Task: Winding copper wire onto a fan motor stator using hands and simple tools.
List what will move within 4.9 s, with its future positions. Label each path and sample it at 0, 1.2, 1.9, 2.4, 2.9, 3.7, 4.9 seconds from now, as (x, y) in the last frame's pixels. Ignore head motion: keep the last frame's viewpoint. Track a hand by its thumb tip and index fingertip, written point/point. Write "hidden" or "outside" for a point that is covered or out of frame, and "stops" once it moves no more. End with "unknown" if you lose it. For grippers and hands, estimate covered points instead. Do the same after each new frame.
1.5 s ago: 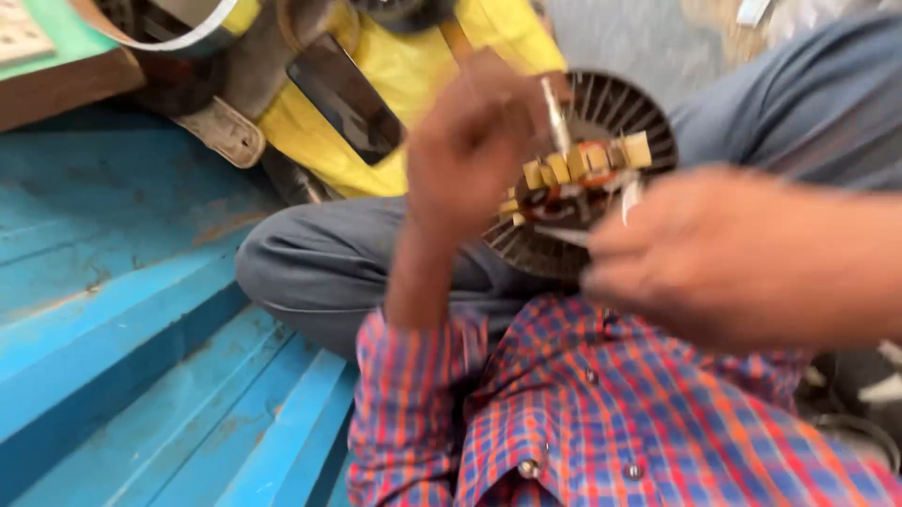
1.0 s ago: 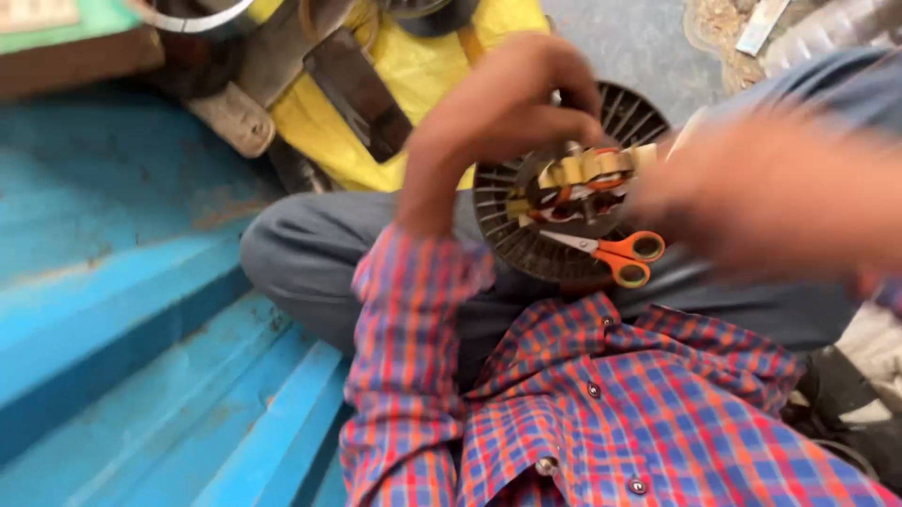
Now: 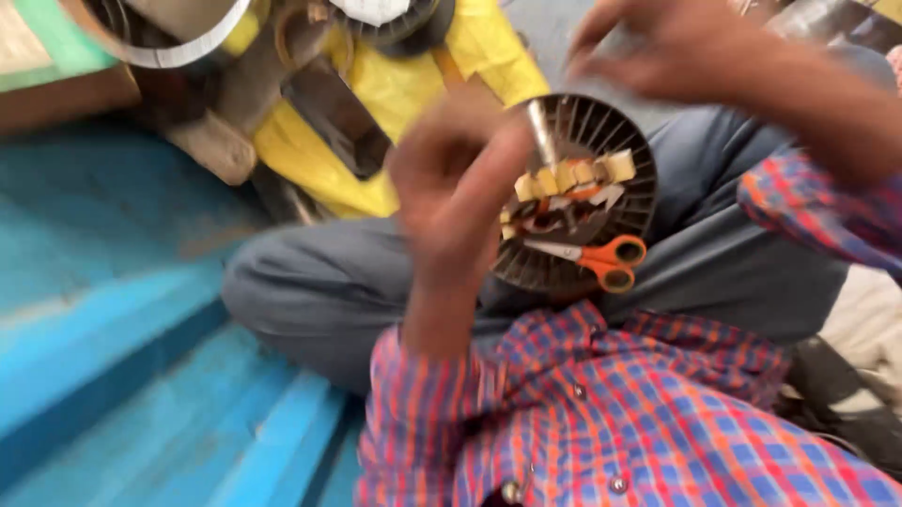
fan motor stator with steel shaft: (567, 179) (567, 179) (568, 175) (579, 156) (579, 156) (569, 177) (556, 179)
thin copper wire: (569, 130) (551, 123) (564, 120) (571, 118) hidden hidden hidden
left hand: (558, 145)/(530, 152) (525, 151)/(502, 164) (596, 79)/(579, 68) (559, 153)/(541, 154) (581, 230)/(574, 221) (605, 102)/(583, 91) (596, 112)/(573, 105)
right hand: (588, 68)/(584, 50) (561, 89)/(560, 70) unknown

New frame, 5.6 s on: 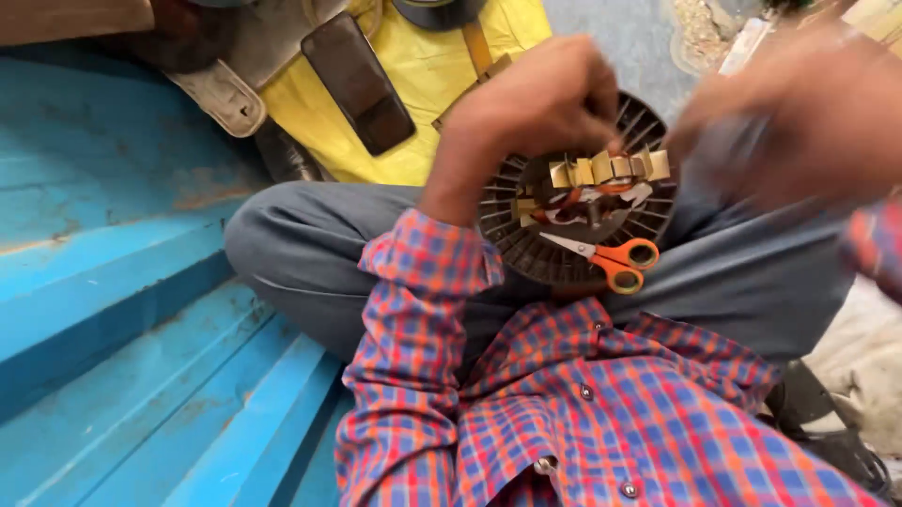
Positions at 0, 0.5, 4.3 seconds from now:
fan motor stator with steel shaft: (595, 172) (617, 140) (615, 140)
left hand: (630, 97)/(615, 83) (643, 92)/(615, 89) (666, 77)/(644, 57)
right hand: (712, 148)/(696, 136) (642, 63)/(642, 46) unknown

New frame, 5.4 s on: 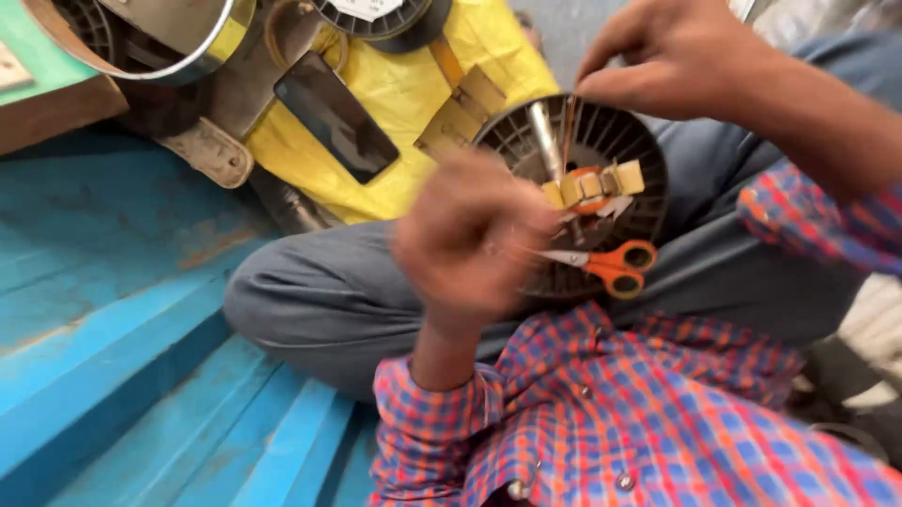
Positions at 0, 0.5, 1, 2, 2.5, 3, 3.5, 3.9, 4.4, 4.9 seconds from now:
fan motor stator with steel shaft: (575, 187) (575, 187) (575, 187) (572, 186) (573, 193) (573, 193) (554, 184) (578, 219) (587, 206) (603, 143)
thin copper wire: (569, 130) hidden hidden hidden (569, 155) (584, 187) (599, 220) hidden hidden hidden
left hand: (553, 207)/(536, 209) (608, 282)/(602, 271) (617, 234)/(621, 216) (595, 123)/(570, 110) (588, 237)/(581, 227) (560, 241)/(566, 230) (567, 189)/(568, 174) (569, 129)/(547, 128) (587, 245)/(586, 237) (601, 168)/(594, 150)
right hand: (592, 92)/(591, 75) (595, 174)/(591, 174) (639, 269)/(622, 263) unknown

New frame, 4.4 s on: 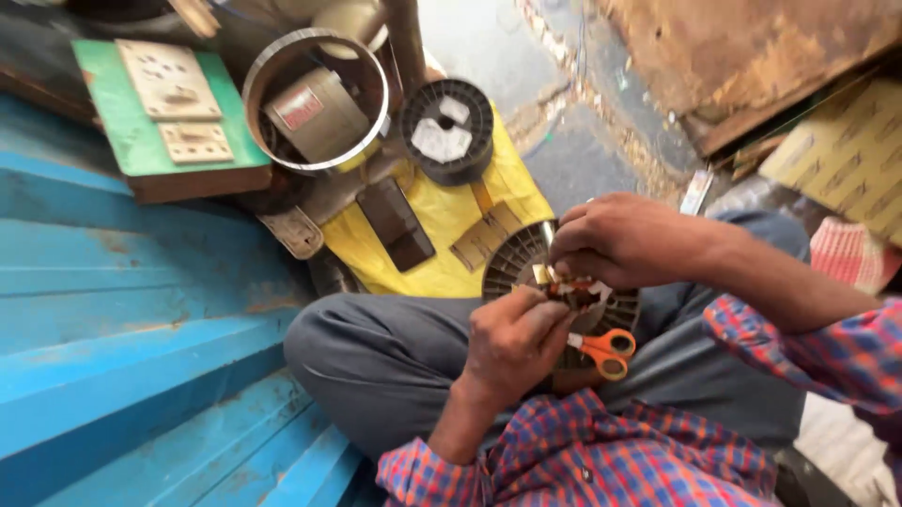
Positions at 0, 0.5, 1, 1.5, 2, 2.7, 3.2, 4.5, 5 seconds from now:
fan motor stator with steel shaft: (567, 286) (580, 253) (579, 252) (574, 260) (576, 260) (581, 265) stops
left hand: (569, 320)/(568, 312) (577, 265)/(572, 252) (582, 267)/(572, 244) (538, 246)/(526, 224) (537, 247)/(531, 237) (543, 253)/(538, 246) stops
right hand: (565, 268)/(559, 263) (562, 222)/(565, 218) (569, 214)/(574, 212) (566, 215)/(570, 212) (605, 219)/(608, 199) (743, 375)/(775, 343) (737, 336)/(777, 299) (725, 333)/(731, 294) (722, 335)/(727, 295)

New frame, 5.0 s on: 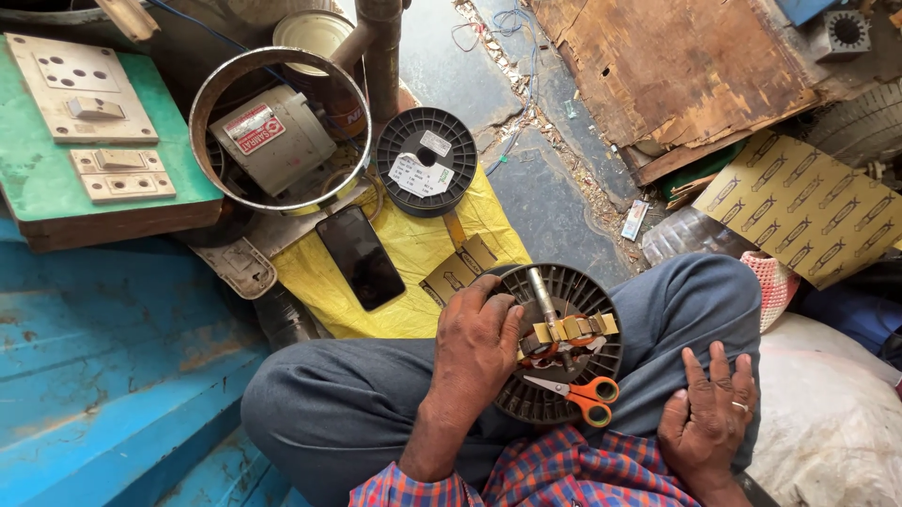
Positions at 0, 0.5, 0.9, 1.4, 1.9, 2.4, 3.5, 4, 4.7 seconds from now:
fan motor stator with steel shaft: (562, 332) (561, 333) (561, 336) (559, 337) (559, 336) (558, 331) (556, 338) (557, 352) (545, 353)
orange-handled scissors: (575, 393) (575, 393) (575, 393) (575, 393) (581, 415) (590, 435) stops
left hand: (518, 312)/(509, 298) (519, 314)/(511, 301) (519, 315)/(510, 301) (518, 317)/(510, 304) (519, 315)/(511, 302) (516, 313)/(509, 298) (513, 316)/(501, 296) (508, 322)/(500, 299) (569, 317)/(544, 311)
right hand: (681, 394)/(687, 354) (626, 371)/(651, 322) (579, 368)/(567, 334) (596, 404)/(566, 376) (576, 417)/(563, 370) (629, 353)/(634, 302) (635, 329)/(664, 288) (643, 319)/(655, 281) (591, 322)/(590, 311)

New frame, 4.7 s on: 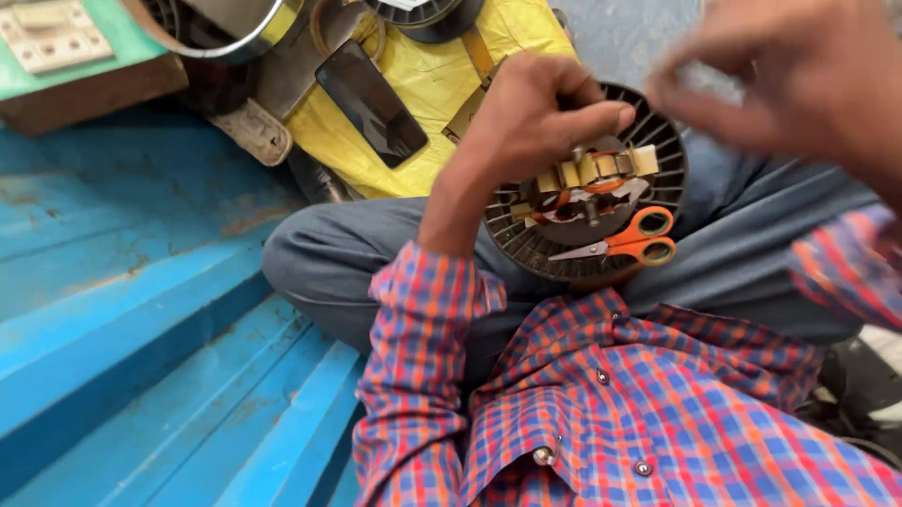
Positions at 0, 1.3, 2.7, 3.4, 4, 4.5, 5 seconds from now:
fan motor stator with steel shaft: (588, 170) (594, 168) (559, 174) (588, 157) (588, 174) (583, 165) (583, 165)
left hand: (619, 117)/(589, 118) (593, 104)/(575, 101) (624, 84)/(582, 68) (589, 134)/(584, 110) (618, 111)/(592, 94) (604, 135)/(578, 126) (580, 189)/(566, 186)

